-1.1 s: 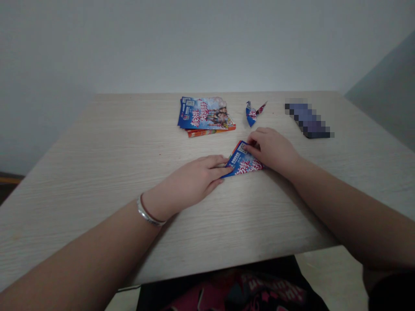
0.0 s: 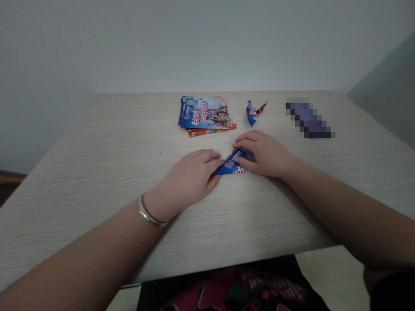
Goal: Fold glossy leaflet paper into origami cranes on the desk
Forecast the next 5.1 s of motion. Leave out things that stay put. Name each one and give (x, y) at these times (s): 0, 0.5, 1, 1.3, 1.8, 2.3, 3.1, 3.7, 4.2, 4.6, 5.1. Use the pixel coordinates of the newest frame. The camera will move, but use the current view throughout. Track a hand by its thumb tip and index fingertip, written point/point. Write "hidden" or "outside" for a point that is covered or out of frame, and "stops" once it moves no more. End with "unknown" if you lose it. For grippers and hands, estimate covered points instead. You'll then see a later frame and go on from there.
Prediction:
left hand: (219, 174)/(224, 163) (212, 161)/(214, 166) (221, 163)/(218, 155) (217, 161)/(218, 156) (218, 160)/(214, 157) (217, 157)/(219, 154) (218, 159)/(220, 153) (211, 152)/(210, 149) (213, 154)/(210, 152) (212, 155)/(213, 151) (210, 157)/(212, 152)
right hand: (235, 159)/(233, 150) (237, 158)/(236, 147) (238, 149)/(237, 139) (237, 150)/(238, 130) (236, 145)/(235, 139) (236, 143)/(240, 142) (237, 147)/(236, 146) (245, 141)/(242, 139) (246, 141)/(243, 138) (246, 140)/(243, 138) (244, 142)/(241, 141)

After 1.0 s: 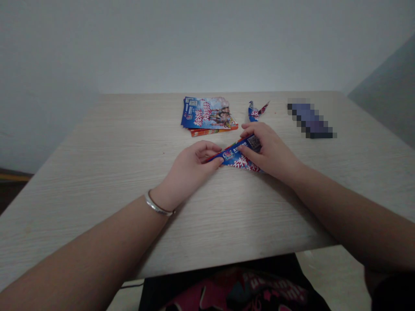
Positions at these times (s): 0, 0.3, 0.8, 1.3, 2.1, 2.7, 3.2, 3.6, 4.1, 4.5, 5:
blue and orange square leaflet: (246, 155) (246, 159) (245, 161) (244, 161) (244, 164) (247, 159) (248, 158) (248, 158) (250, 160) (252, 162) (250, 164)
left hand: (224, 161)/(221, 153) (220, 159)/(221, 155) (221, 158)/(217, 156) (220, 156)/(222, 153) (221, 157)/(223, 151) (215, 150)/(213, 148) (216, 153)/(213, 151) (216, 153)/(216, 150) (213, 155)/(215, 151) (210, 151)/(214, 152) (213, 164)/(226, 158)
right hand: (240, 148)/(240, 139) (239, 149)/(240, 130) (239, 144)/(238, 139) (238, 142)/(242, 141) (240, 146)/(238, 145) (247, 140)/(245, 139) (248, 140)/(245, 137) (248, 140)/(245, 137) (246, 142)/(243, 140) (246, 144)/(244, 143) (241, 149)/(242, 147)

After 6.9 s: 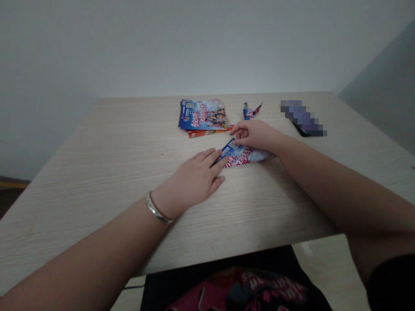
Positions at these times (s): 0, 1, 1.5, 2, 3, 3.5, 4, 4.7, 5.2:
blue and orange square leaflet: (239, 155) (235, 156) (229, 152) (230, 152) (225, 152) (222, 153) (220, 150) (219, 149) (214, 145)
left hand: (224, 179)/(227, 160) (226, 186)/(226, 163) (221, 180)/(221, 157) (218, 179)/(224, 161) (220, 176)/(223, 161) (215, 165)/(213, 163) (217, 156)/(215, 158) (214, 152)/(209, 157) (201, 145)/(200, 149)
right hand: (233, 144)/(230, 137) (227, 167)/(232, 143) (232, 163)/(229, 131) (246, 163)/(240, 129) (250, 149)/(243, 143) (235, 161)/(230, 159) (228, 155)/(225, 155) (238, 152)/(235, 152) (247, 148)/(245, 147)

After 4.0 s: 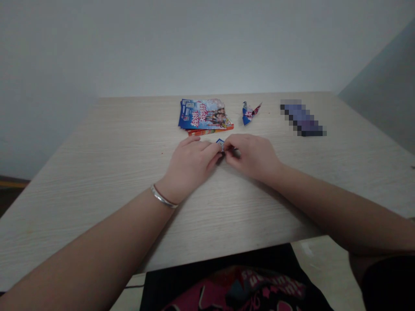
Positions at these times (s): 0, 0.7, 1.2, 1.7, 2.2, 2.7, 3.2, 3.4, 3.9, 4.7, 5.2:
blue and orange square leaflet: (220, 148) (219, 146) (215, 143) (213, 140) (219, 151) (220, 145) (224, 144) (225, 145) (228, 145) (232, 143) (230, 147)
left hand: (218, 153)/(215, 156) (215, 149)/(209, 154) (202, 142)/(200, 146) (199, 142)/(198, 145) (214, 151)/(212, 154) (210, 150)/(208, 153) (204, 150)/(205, 151) (205, 151)/(204, 152) (194, 153)/(194, 154) (185, 149)/(187, 151) (204, 155)/(203, 146)
right hand: (228, 152)/(225, 152) (238, 150)/(235, 150) (247, 146)/(245, 144) (251, 138)/(246, 132) (228, 150)/(224, 152) (236, 151)/(232, 154) (247, 151)/(243, 153) (249, 151)/(246, 153) (253, 152)/(251, 151) (256, 149)/(257, 148) (242, 155)/(237, 139)

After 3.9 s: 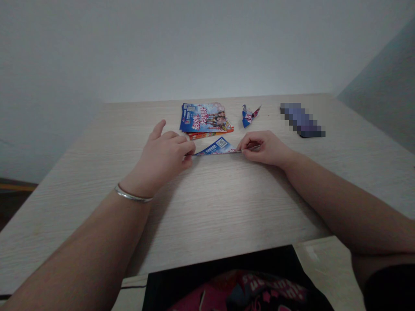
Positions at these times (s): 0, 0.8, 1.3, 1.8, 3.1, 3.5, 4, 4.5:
blue and orange square leaflet: (220, 148) (224, 146) (223, 150) (220, 156) (215, 160) (216, 160) (217, 160) (218, 155)
left hand: (187, 156)/(188, 157) (179, 152)/(181, 154) (197, 158)/(197, 149) (197, 158)/(201, 140) (194, 161)/(208, 160) (197, 163)/(204, 164) (205, 171)/(204, 169) (204, 163)/(199, 172)
right hand: (244, 154)/(242, 154) (247, 152)/(248, 150) (235, 157)/(230, 142) (235, 152)/(225, 136) (237, 165)/(238, 162) (237, 172)/(225, 159) (232, 170)/(225, 166) (233, 159)/(236, 163)

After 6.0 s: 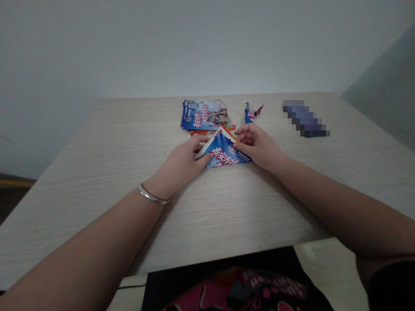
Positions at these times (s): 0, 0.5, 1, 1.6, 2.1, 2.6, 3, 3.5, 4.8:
blue and orange square leaflet: (222, 152) (219, 155) (216, 161) (215, 162) (215, 163) (206, 158) (204, 155) (206, 163) (228, 157)
left hand: (213, 154)/(212, 142) (214, 154)/(211, 157) (214, 146)/(216, 150) (213, 146)/(215, 151) (212, 146)/(215, 150) (199, 139)/(201, 143) (195, 136)/(197, 141) unknown
right hand: (230, 147)/(234, 136) (224, 153)/(222, 147) (221, 156)/(222, 154) (221, 155)/(218, 156) (219, 156)/(216, 156) (223, 161)/(222, 161) (226, 161)/(227, 162) (228, 159)/(229, 158) (230, 146)/(233, 149)

